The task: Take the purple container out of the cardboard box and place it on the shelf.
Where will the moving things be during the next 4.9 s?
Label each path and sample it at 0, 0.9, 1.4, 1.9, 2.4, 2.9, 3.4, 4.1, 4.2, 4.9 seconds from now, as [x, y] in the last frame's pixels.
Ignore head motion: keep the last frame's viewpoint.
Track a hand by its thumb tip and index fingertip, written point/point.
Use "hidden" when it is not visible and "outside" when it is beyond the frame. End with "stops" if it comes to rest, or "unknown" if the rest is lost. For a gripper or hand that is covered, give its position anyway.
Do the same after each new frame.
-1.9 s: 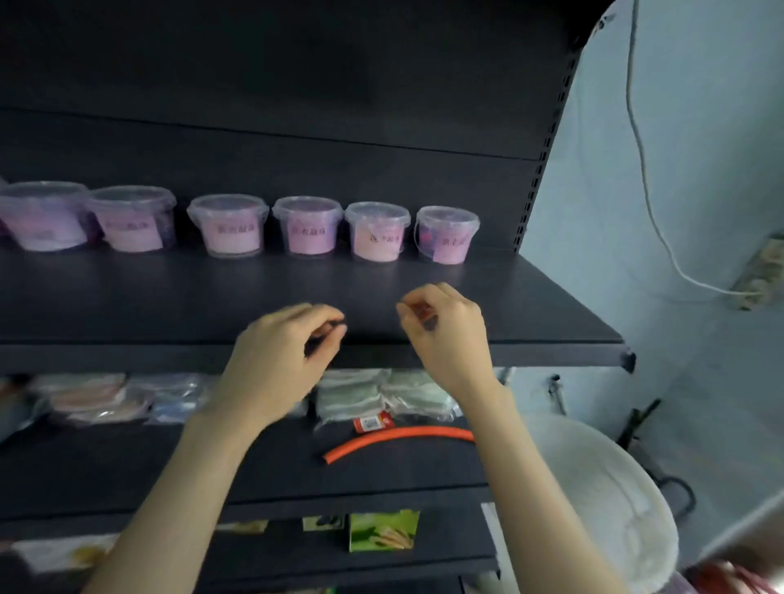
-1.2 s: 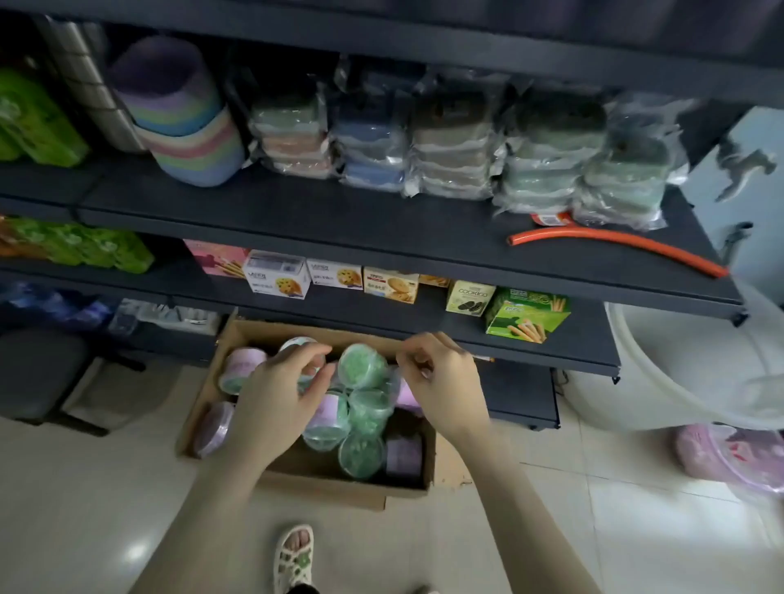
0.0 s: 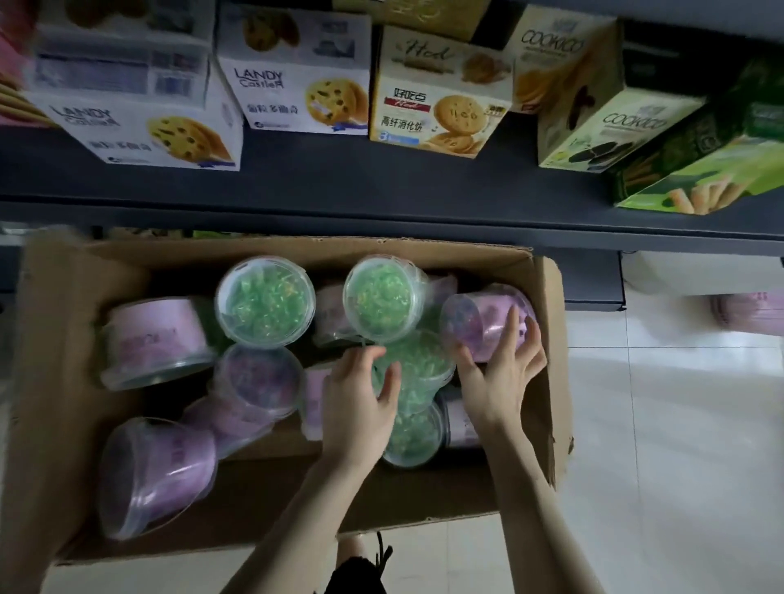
purple laundry pod tub: [488, 322] [398, 382] [368, 389] [374, 405] [393, 468] hidden hidden hidden hidden hidden
purple laundry pod tub: [257, 382] [257, 382] [254, 384] [269, 383] [218, 490] hidden hidden hidden hidden hidden
left hand: [397, 363]/[387, 351] [371, 377]/[358, 358] [266, 394]/[208, 373] [293, 407]/[236, 381] [212, 491]/[190, 440] unknown
right hand: [454, 335]/[512, 306] [429, 388]/[430, 366] [356, 382]/[390, 367] [369, 402]/[399, 388] [391, 501]/[431, 435] unknown

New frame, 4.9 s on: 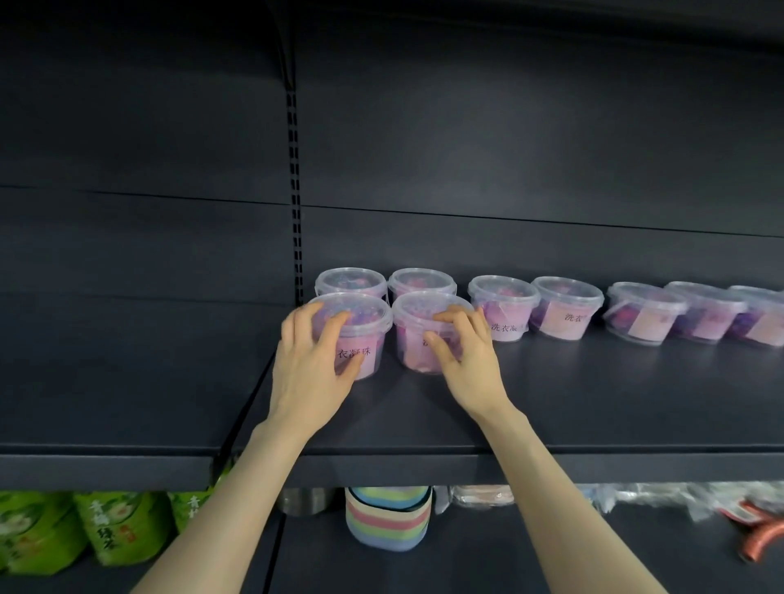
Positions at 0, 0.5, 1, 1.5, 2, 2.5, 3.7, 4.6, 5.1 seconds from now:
purple laundry pod tub: [350, 334] [350, 331] [346, 329] [326, 332] stops
left hand: [356, 357]/[344, 315] [352, 355]/[339, 315] [395, 363]/[385, 337] outside outside outside outside outside outside
right hand: [430, 333]/[433, 320] [425, 333]/[430, 314] [471, 362]/[470, 343] outside outside outside outside outside outside

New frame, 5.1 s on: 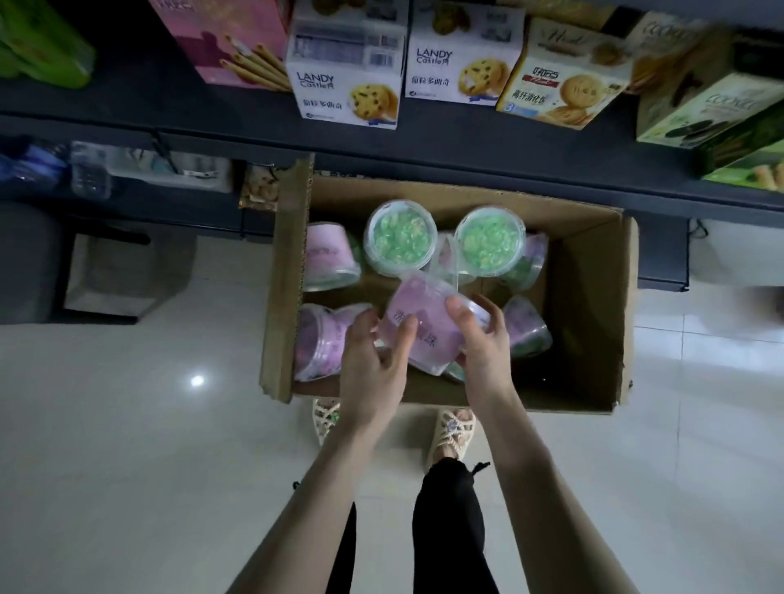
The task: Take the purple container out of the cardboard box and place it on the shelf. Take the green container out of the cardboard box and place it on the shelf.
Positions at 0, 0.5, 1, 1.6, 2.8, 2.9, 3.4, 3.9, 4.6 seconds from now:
purple laundry pod tub: [429, 321] [364, 338] [378, 348] [774, 81] hidden hidden hidden hidden hidden
purple laundry pod tub: [321, 342] [321, 342] [310, 333] outside hidden hidden hidden hidden hidden
open cardboard box: [451, 294] [425, 292] [438, 306] stops
left hand: [417, 317]/[395, 306] [279, 358]/[237, 328] [318, 350]/[309, 337] unknown
right hand: [445, 302]/[466, 291] [368, 322]/[407, 302] [371, 338]/[410, 318] unknown

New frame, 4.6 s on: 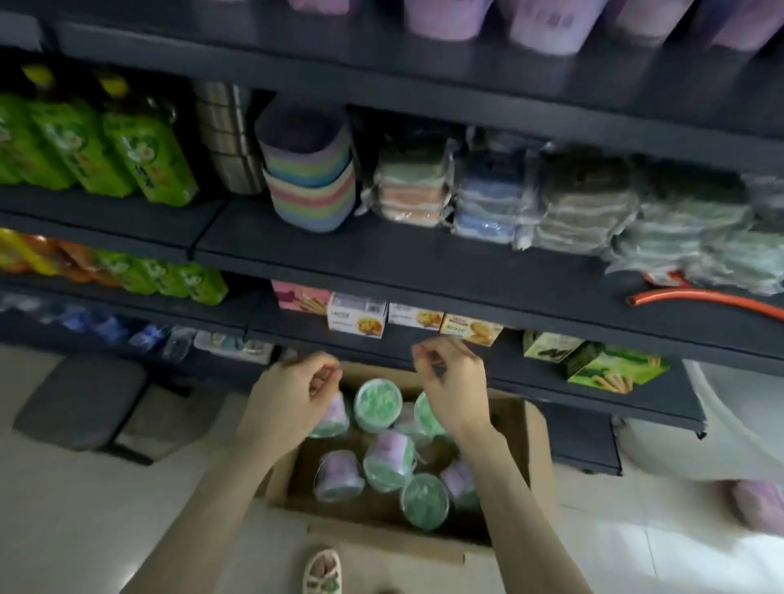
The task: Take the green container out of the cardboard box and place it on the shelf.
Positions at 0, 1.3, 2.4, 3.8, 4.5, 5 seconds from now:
green laundry pod tub with pink label: [328, 416] [339, 415] [702, 459] [783, 13] outside outside
green laundry pod tub with pink label: [390, 459] [386, 446] outside outside outside outside
left hand: [337, 374]/[337, 368] [353, 412]/[322, 399] [735, 490]/[623, 383] outside/[700, 14] [761, 50]/outside [723, 36]/outside
right hand: [420, 347]/[418, 350] [377, 440]/[418, 448] outside outside outside outside

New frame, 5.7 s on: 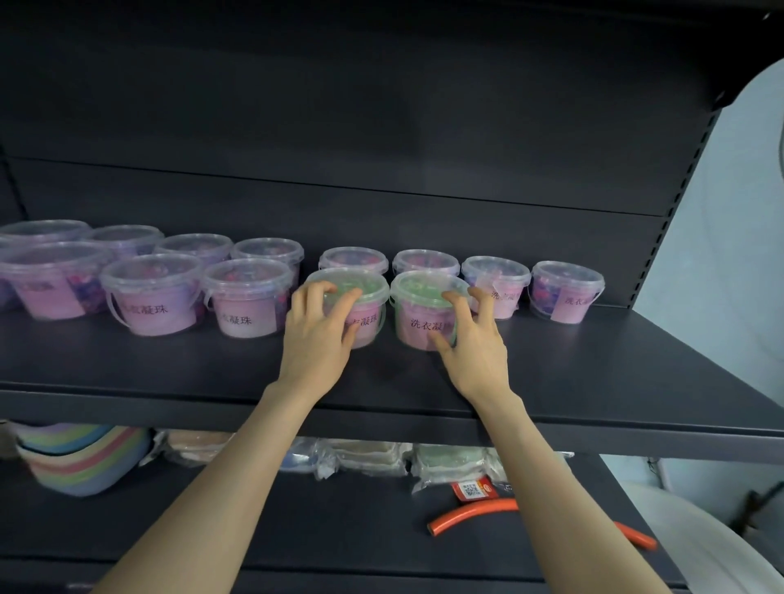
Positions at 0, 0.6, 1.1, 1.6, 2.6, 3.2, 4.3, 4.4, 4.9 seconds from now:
green laundry pod tub with pink label: hidden hidden hidden outside outside outside [583, 388] [580, 358] [560, 331]
green laundry pod tub with pink label: hidden hidden hidden outside outside outside [729, 402] [703, 377] [661, 347]
left hand: [350, 327]/[352, 292] [346, 340]/[350, 306] [176, 534]/[183, 515] outside outside outside [607, 377]/[509, 365] [591, 344]/[507, 337] [575, 326]/[523, 333]
right hand: [436, 333]/[447, 295] [440, 335]/[454, 296] [263, 507]/[269, 511] outside outside outside [758, 375]/[742, 390] [729, 351]/[718, 371] [672, 318]/[675, 317]

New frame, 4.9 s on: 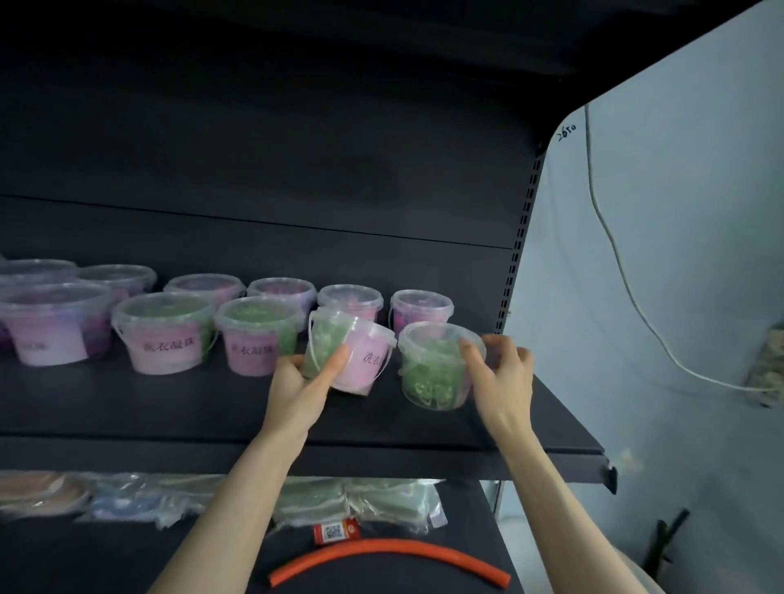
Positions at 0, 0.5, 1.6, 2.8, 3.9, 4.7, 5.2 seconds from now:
green laundry pod tub with pink label: [349, 352] [361, 350] [368, 343] [360, 341] [219, 428] hidden hidden
green laundry pod tub with pink label: [439, 365] [439, 357] [444, 347] [434, 344] [304, 452] hidden hidden
left hand: [355, 346]/[335, 356] [369, 367]/[339, 324] [373, 357]/[362, 329] [367, 353]/[355, 333] outside outside outside
right hand: [463, 338]/[475, 338] [432, 346]/[444, 337] [439, 348]/[459, 333] [437, 350]/[453, 335] outside outside outside

